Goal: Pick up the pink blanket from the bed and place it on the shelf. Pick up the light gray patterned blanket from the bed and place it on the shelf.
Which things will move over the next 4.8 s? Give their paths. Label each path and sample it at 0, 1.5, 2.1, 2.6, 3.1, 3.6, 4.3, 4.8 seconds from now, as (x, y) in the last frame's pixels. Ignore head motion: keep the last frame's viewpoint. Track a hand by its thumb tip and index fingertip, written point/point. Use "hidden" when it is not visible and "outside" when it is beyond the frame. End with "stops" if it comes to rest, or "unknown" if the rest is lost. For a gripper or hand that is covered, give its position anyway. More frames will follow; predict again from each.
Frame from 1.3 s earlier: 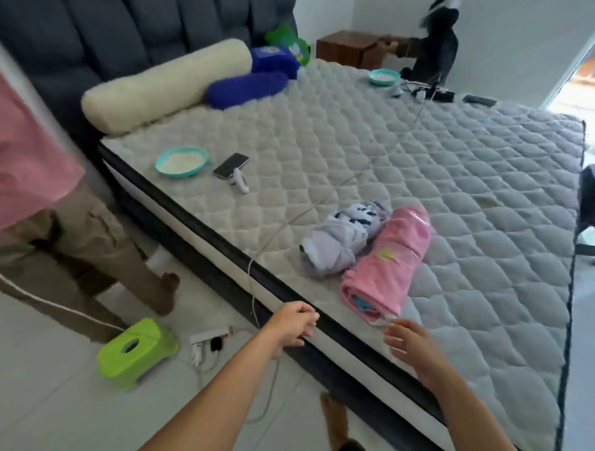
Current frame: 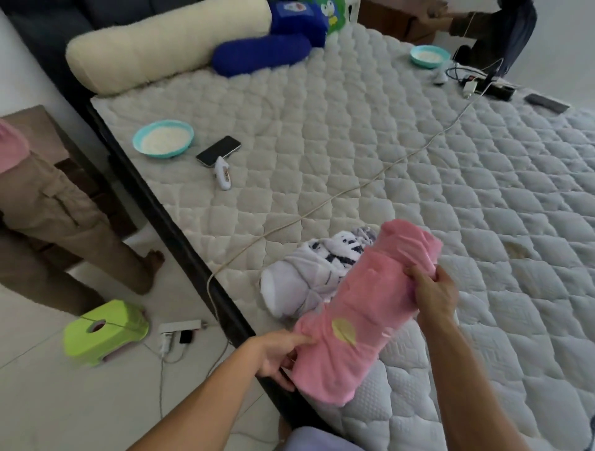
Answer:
left hand: (318, 340)/(312, 349) outside unknown

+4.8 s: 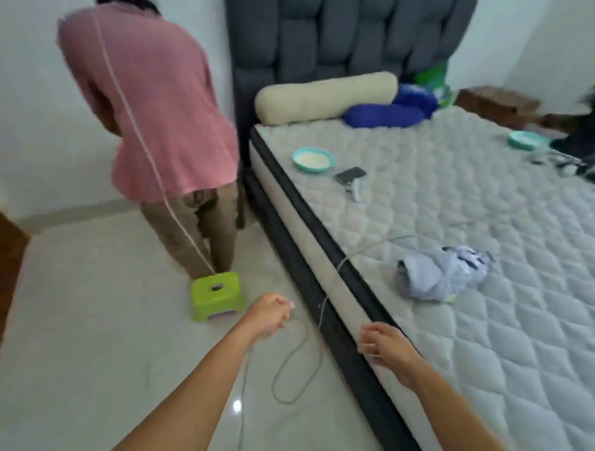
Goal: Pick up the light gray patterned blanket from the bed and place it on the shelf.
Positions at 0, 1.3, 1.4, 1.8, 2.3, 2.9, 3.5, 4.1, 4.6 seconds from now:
light gray patterned rolled blanket: (444, 273) (453, 257) (453, 259) (465, 261) (420, 253) outside hidden hidden hidden
left hand: (290, 306)/(289, 312) (428, 257)/(406, 269) (429, 261)/(412, 273) (434, 273)/(427, 272) (381, 274)/(373, 265) outside outside unknown
right hand: (361, 336)/(360, 335) (457, 248)/(462, 269) (452, 251)/(460, 275) (459, 263)/(449, 277) (408, 254)/(401, 257) outside/(154, 431) outside unknown

